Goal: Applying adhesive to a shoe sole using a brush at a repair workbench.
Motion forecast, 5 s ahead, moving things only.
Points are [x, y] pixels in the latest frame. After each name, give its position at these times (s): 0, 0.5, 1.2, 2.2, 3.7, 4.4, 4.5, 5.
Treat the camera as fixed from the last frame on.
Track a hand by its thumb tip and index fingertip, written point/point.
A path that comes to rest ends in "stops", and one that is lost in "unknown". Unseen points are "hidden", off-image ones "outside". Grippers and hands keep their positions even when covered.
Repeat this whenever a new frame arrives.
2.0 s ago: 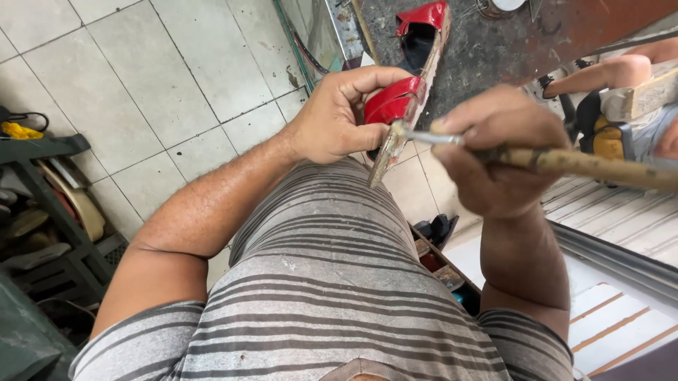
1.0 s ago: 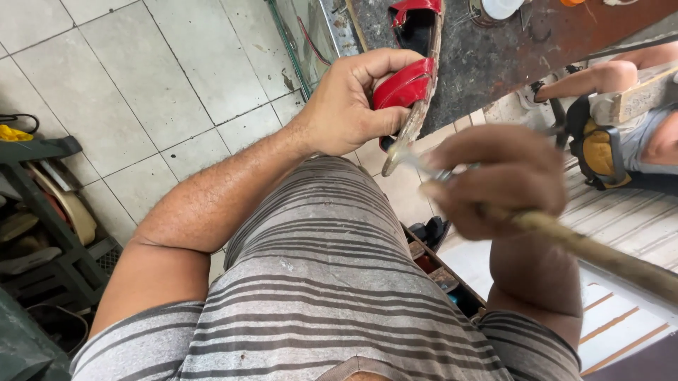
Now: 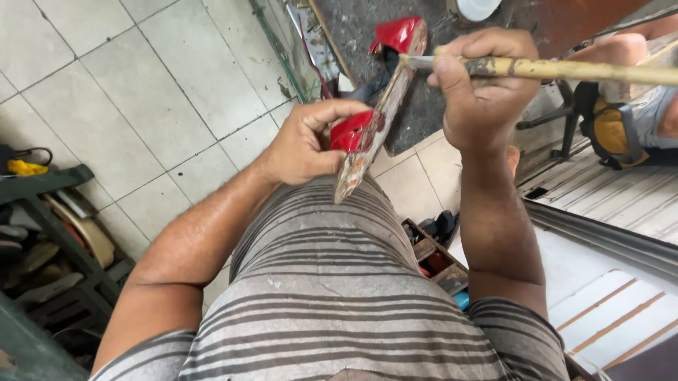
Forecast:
red strappy sandal: [381, 108] [375, 111] [318, 101] [358, 65] [323, 65] [303, 58] [302, 60] [291, 70]
long wooden-handled brush: [551, 70] [544, 64] outside [640, 35] [488, 94] outside outside [460, 60]
left hand: [355, 154]/[371, 117] [348, 158]/[365, 125] [301, 157]/[307, 84] [333, 106]/[358, 38] [322, 64]/[318, 25] [321, 101]/[311, 23] [320, 110]/[308, 25] [308, 82]/[294, 37]
right hand: [444, 57]/[465, 64] [450, 65]/[466, 66] outside outside/[583, 3] [390, 109]/[418, 91] [398, 29]/[437, 3] [397, 19]/[432, 0] [369, 89]/[401, 60]

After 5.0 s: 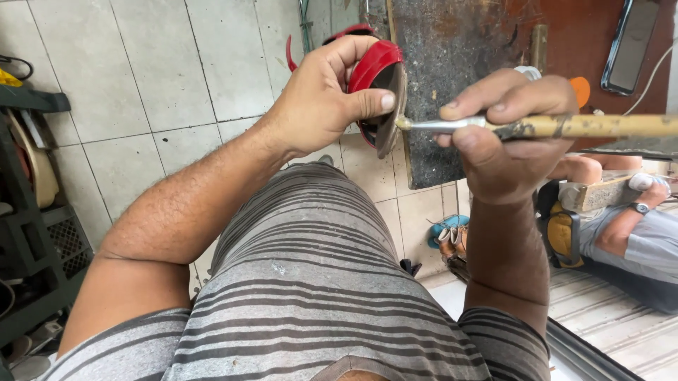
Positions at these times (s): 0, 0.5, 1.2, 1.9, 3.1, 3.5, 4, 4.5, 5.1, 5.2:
red strappy sandal: [383, 87] [369, 96] [365, 93] [370, 94] [369, 109] [360, 103] [351, 94] [362, 94] [370, 99] [368, 102]
long wooden-handled brush: [551, 127] [526, 181] [522, 174] [531, 120] [518, 182] [512, 206] [516, 168] [501, 178] [503, 174] [510, 104]
left hand: [397, 102]/[395, 63] [370, 76]/[372, 80] [363, 73]/[368, 75] [379, 116]/[379, 68] [376, 105]/[373, 80] [361, 89]/[362, 88] [337, 92]/[356, 56] [333, 114]/[357, 51] [345, 146]/[364, 77] [342, 146]/[364, 78]
right hand: [465, 124]/[502, 112] [422, 148]/[447, 149] [415, 144]/[441, 143] [442, 114]/[480, 100] [421, 163]/[448, 161] [405, 161]/[427, 165] [404, 156]/[436, 147] [399, 167]/[438, 160] [416, 117]/[458, 121] [424, 93]/[467, 89]

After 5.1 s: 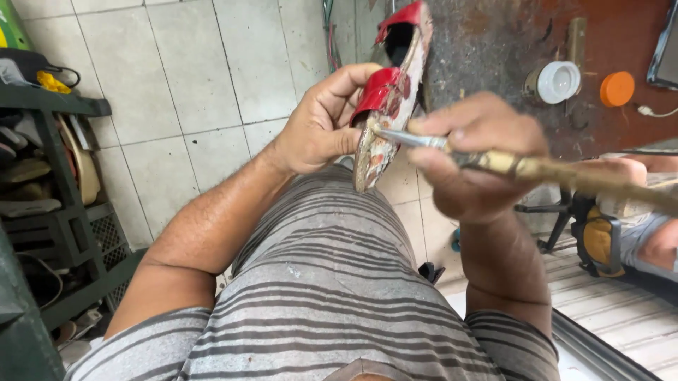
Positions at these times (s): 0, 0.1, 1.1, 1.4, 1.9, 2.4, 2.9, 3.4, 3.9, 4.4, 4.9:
red strappy sandal: [396, 97] [394, 101] [429, 89] [446, 49] [451, 32] [454, 28] [429, 120] [380, 184] [318, 192] [342, 205] [383, 220]
long wooden-handled brush: [535, 169] [542, 97] [664, 191] outside outside [677, 131] outside [529, 174] [435, 199] [477, 208] [533, 241]
left hand: [371, 144]/[390, 76] [368, 144]/[390, 78] [414, 61]/[453, 51] [455, 9]/[474, 15] [431, 1]/outside outside [443, 66]/[436, 84] [409, 121]/[405, 157] [307, 159]/[352, 156] [332, 191]/[358, 166] [382, 205]/[405, 177]
right hand: [443, 114]/[487, 116] [452, 89]/[496, 83] [616, 125]/[629, 140] [612, 118]/[621, 113] [585, 80]/[596, 79] [632, 91]/[621, 99] [662, 134]/outside [453, 159]/[478, 150] [367, 176]/[391, 170] [406, 182]/[425, 180] [451, 202]/[475, 208]

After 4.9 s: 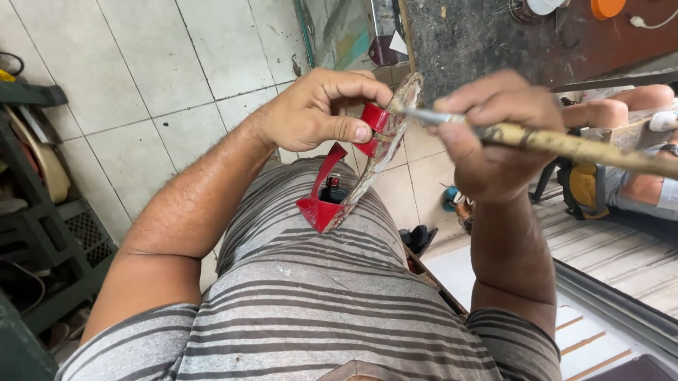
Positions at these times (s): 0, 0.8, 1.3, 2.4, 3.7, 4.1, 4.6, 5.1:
red strappy sandal: [373, 153] [375, 159] [361, 156] [368, 151] [409, 115] [391, 116] [383, 119] [384, 123]
long wooden-handled brush: [546, 142] [552, 131] [525, 149] [543, 114] [619, 93] [593, 91] [583, 120] [570, 155]
left hand: [370, 135]/[393, 101] [387, 133]/[408, 106] [370, 123]/[389, 95] [363, 121]/[386, 87] [390, 151]/[408, 150] [389, 170]/[394, 178] [385, 164]/[390, 170] [381, 164]/[393, 163]
right hand: [449, 114]/[476, 115] [458, 119]/[488, 115] [421, 132]/[441, 134] [443, 90]/[460, 103] [513, 93]/[537, 88] [502, 104]/[530, 98] [500, 142]/[537, 127] [493, 158]/[527, 154]

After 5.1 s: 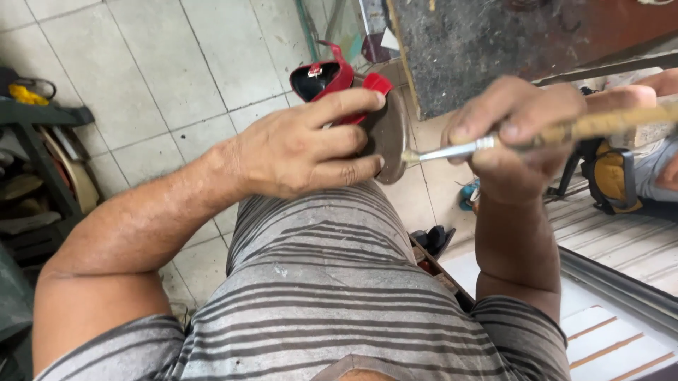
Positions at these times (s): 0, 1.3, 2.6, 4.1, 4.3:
red strappy sandal: [366, 116] [383, 98] [351, 154] [312, 79] [320, 48]
long wooden-handled brush: [551, 134] [560, 114] [502, 89] [631, 187] [639, 178]
left hand: [364, 157]/[377, 156] [359, 137]/[385, 121] [335, 128]/[360, 104] [284, 61]/outside [293, 27]/outside
right hand: [476, 144]/[507, 137] [471, 128]/[499, 123] [400, 101]/[412, 107] [527, 139]/[540, 135] [536, 121]/[549, 118]

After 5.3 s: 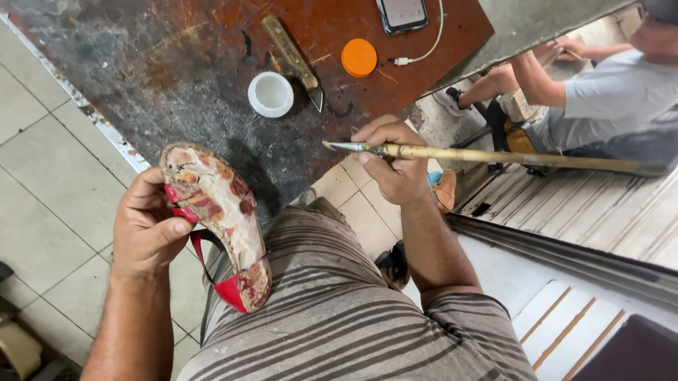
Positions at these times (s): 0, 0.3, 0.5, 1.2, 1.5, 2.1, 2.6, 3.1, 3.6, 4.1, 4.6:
red strappy sandal: [225, 222] [218, 228] [212, 240] [198, 245] [201, 243] [199, 244] [198, 243] [202, 243] [196, 249] [185, 256] [190, 258]
long wooden-handled brush: [496, 158] [465, 120] [419, 75] [416, 35] [418, 97] [262, 192] [252, 199] [277, 227] [274, 222] [280, 242] [264, 219]
left hand: [187, 226]/[178, 176] [186, 231]/[177, 184] [180, 242]/[172, 193] [167, 242]/[163, 192] [172, 237]/[170, 194] [172, 238]/[170, 188] [169, 241]/[170, 189] [175, 236]/[165, 190] [172, 246]/[169, 194] [170, 251]/[167, 212] [185, 244]/[164, 213]
right hand: [360, 152]/[367, 146] [343, 120]/[349, 114] [309, 101]/[313, 93] [326, 68]/[333, 47] [334, 69]/[344, 76] [210, 238]/[216, 220] [200, 241]/[212, 225] [231, 250]/[236, 253] [210, 240]/[223, 234] [202, 247]/[215, 239] [203, 230]/[218, 224]

